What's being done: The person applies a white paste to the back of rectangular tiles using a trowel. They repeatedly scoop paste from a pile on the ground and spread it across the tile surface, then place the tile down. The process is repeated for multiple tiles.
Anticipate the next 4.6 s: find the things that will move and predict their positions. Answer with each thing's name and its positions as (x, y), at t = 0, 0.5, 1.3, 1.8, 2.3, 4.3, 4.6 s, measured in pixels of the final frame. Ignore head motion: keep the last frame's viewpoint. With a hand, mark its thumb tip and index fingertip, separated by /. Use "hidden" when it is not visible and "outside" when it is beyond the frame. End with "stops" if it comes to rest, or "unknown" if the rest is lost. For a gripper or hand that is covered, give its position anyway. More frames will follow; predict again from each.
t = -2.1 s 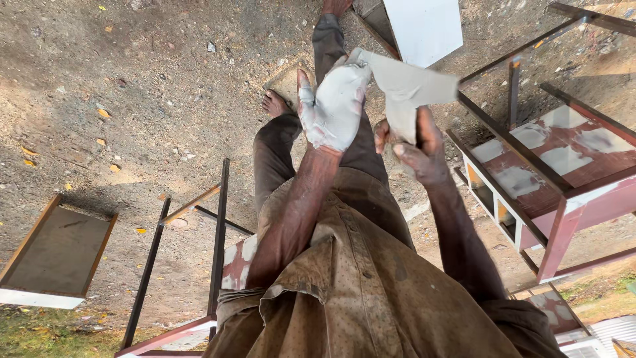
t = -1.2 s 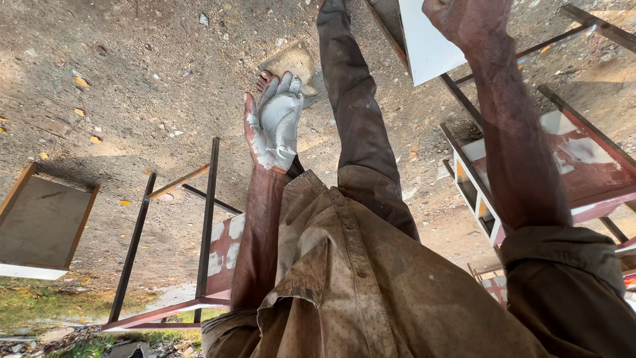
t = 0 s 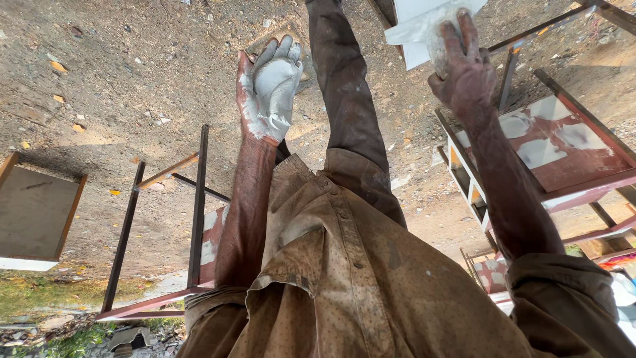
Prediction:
wide T-shaped putty scraper: (437, 28) (467, 111) (447, 52) outside outside hidden (465, 117)
left hand: (237, 59)/(274, 42) (306, 60)/(342, 55) (218, 30)/outside (209, 18)/outside (208, 63)/(262, 27) (158, 88)/(222, 43) (162, 86)/(225, 41)
right hand: (430, 73)/(450, 10) (475, 149)/(458, 118) (438, 110)/(434, 44) outside outside unknown

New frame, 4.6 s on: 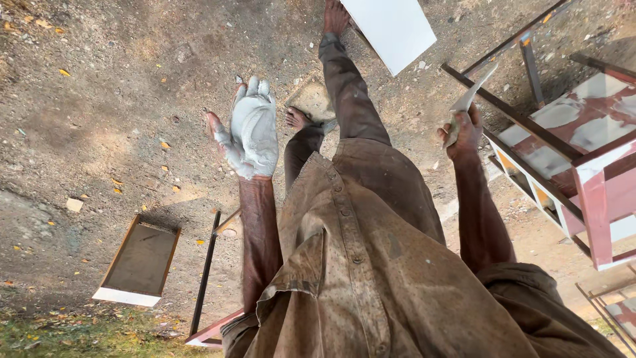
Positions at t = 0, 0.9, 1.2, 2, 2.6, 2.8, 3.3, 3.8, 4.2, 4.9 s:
wide T-shaped putty scraper: (465, 102) (274, 136) (176, 174) (51, 311) (10, 315) outside outside outside outside outside
left hand: (205, 115)/(241, 83) (133, 222)/(149, 173) (90, 238)/(103, 177) outside outside outside outside outside outside outside
right hand: (455, 107)/(467, 91) (288, 148)/(271, 119) (208, 185)/(179, 161) (4, 302)/(57, 319) outside/(19, 322) outside outside outside outside outside

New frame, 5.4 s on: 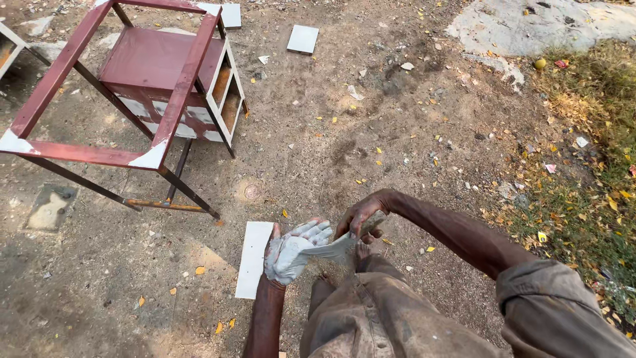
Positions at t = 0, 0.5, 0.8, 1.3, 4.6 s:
wide T-shaped putty scraper: (343, 245) (313, 208) (313, 218) (305, 272) (258, 235)
left hand: (269, 221)/(312, 217) (246, 306)/(252, 272) (300, 335)/(290, 304) (297, 323)/(284, 312) (344, 272)/(334, 259)
right hand: (357, 234)/(337, 241) (320, 207)/(309, 208) (320, 213)/(308, 217) (315, 257)/(303, 267) (264, 235)/(247, 245)

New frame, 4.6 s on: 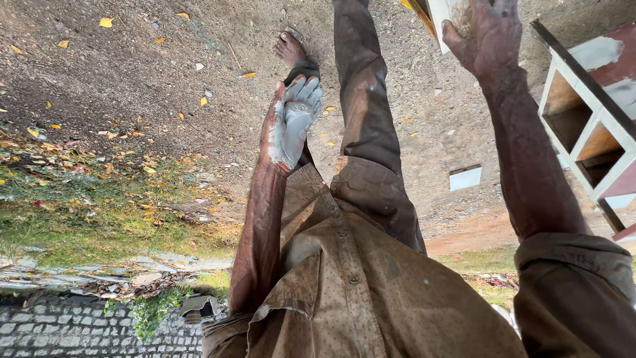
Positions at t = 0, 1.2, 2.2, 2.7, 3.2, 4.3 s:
wide T-shaped putty scraper: (453, 14) (379, 91) hidden hidden hidden (495, 56)
left hand: (277, 87)/(303, 78) (330, 20)/outside (279, 28)/(317, 13) (288, 55)/(319, 42) (294, 51)/(325, 35) (348, 27)/(381, 20)
right hand: (440, 22)/outside (377, 139)/(394, 91) unknown

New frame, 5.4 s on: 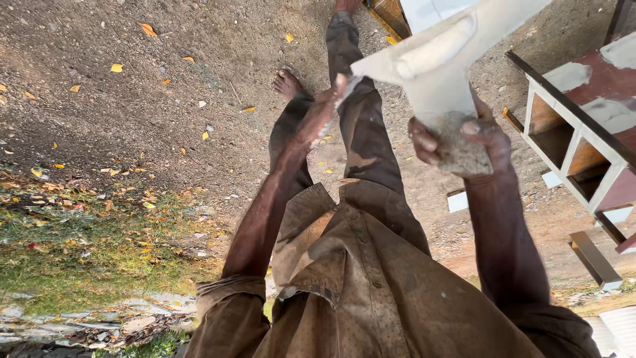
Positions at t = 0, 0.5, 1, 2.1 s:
wide T-shaped putty scraper: (440, 80) hidden hidden (465, 92)
left hand: (270, 72)/(301, 54) (270, 105)/(292, 93) (277, 99)/(295, 88) (299, 107)/(311, 100)

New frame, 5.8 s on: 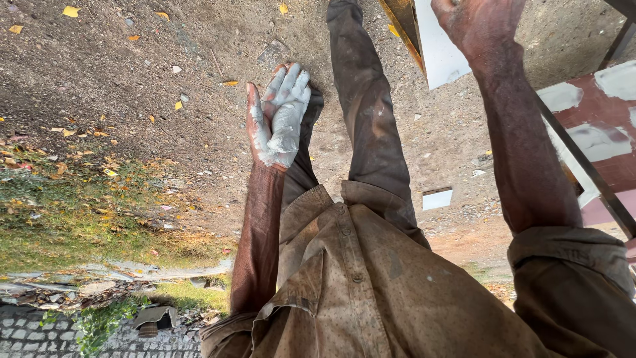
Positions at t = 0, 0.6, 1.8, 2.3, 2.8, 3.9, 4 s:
wide T-shaped putty scraper: hidden (453, 123) hidden hidden (462, 20) (370, 128) (388, 107)
left hand: (250, 95)/(287, 77) (288, 82)/(319, 68) (248, 85)/(295, 53) (249, 102)/(289, 76) (256, 86)/(296, 63) (270, 81)/(325, 34) (237, 72)/(302, 20)
right hand: (440, 9)/outside (452, 150)/(461, 109) unknown

